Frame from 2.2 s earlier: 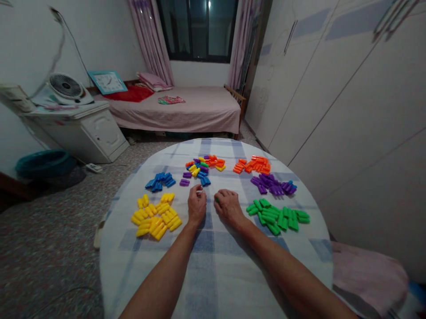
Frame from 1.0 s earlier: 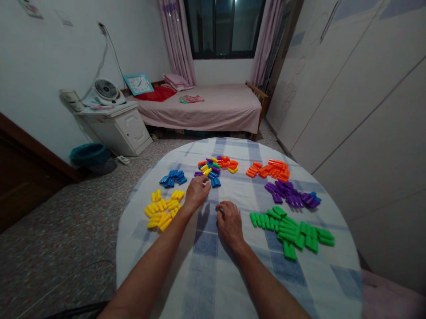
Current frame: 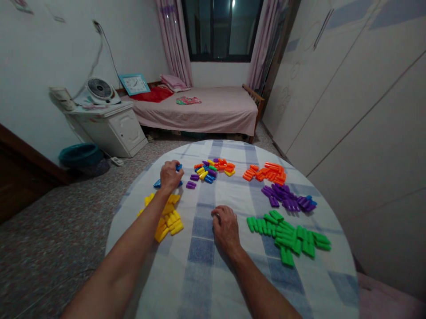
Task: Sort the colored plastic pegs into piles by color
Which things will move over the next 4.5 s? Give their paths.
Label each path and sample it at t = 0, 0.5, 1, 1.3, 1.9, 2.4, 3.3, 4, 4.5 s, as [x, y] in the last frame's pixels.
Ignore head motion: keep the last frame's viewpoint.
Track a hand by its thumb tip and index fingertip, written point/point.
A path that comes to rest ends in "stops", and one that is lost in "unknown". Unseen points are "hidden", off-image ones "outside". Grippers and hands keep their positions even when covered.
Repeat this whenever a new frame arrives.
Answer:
bunch of yellow pegs: [202, 174] [202, 174] [202, 174] [202, 174] [202, 174] [202, 174] [205, 175] [164, 209] hidden
left hand: [181, 171]/[181, 167] [200, 177]/[202, 175] [212, 184]/[214, 185] [210, 188]/[213, 185] [181, 170]/[180, 164] [186, 171]/[184, 166] [206, 177]/[204, 174] [169, 207]/[171, 203] [161, 217]/[163, 210]

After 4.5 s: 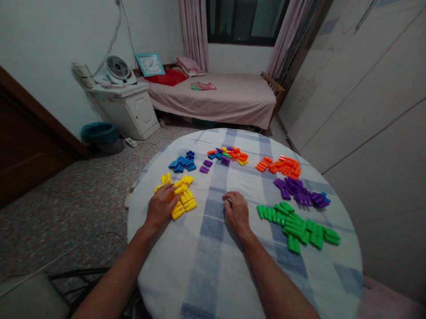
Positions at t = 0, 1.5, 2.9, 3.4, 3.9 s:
bunch of purple pegs: [206, 167] [202, 168] hidden [240, 167] [267, 186]
left hand: [177, 195]/[178, 189] [197, 173]/[196, 171] unknown
right hand: [229, 201]/[223, 199] [200, 171]/[201, 165] [225, 162]/[225, 156] [241, 170]/[240, 166] [268, 185]/[268, 181]

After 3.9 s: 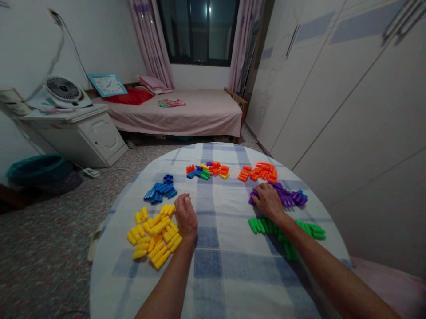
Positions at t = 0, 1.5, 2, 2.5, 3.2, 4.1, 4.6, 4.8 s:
orange plastic peg block: [224, 169] [256, 166] hidden hidden hidden hidden hidden hidden
orange plastic peg block: [216, 165] [216, 165] [216, 165] [234, 162] [251, 164] hidden hidden hidden
left hand: [186, 198]/[189, 195] [185, 198]/[189, 194] [186, 199]/[188, 194] [186, 199]/[189, 194] [187, 198]/[192, 195] [201, 203]/[205, 201] [195, 179]/[194, 173] [197, 177]/[197, 171]
right hand: [253, 195]/[252, 190] [252, 167]/[255, 165] [225, 167]/[226, 165] [236, 164]/[238, 163] [253, 162]/[251, 162] [215, 221]/[207, 219] stops

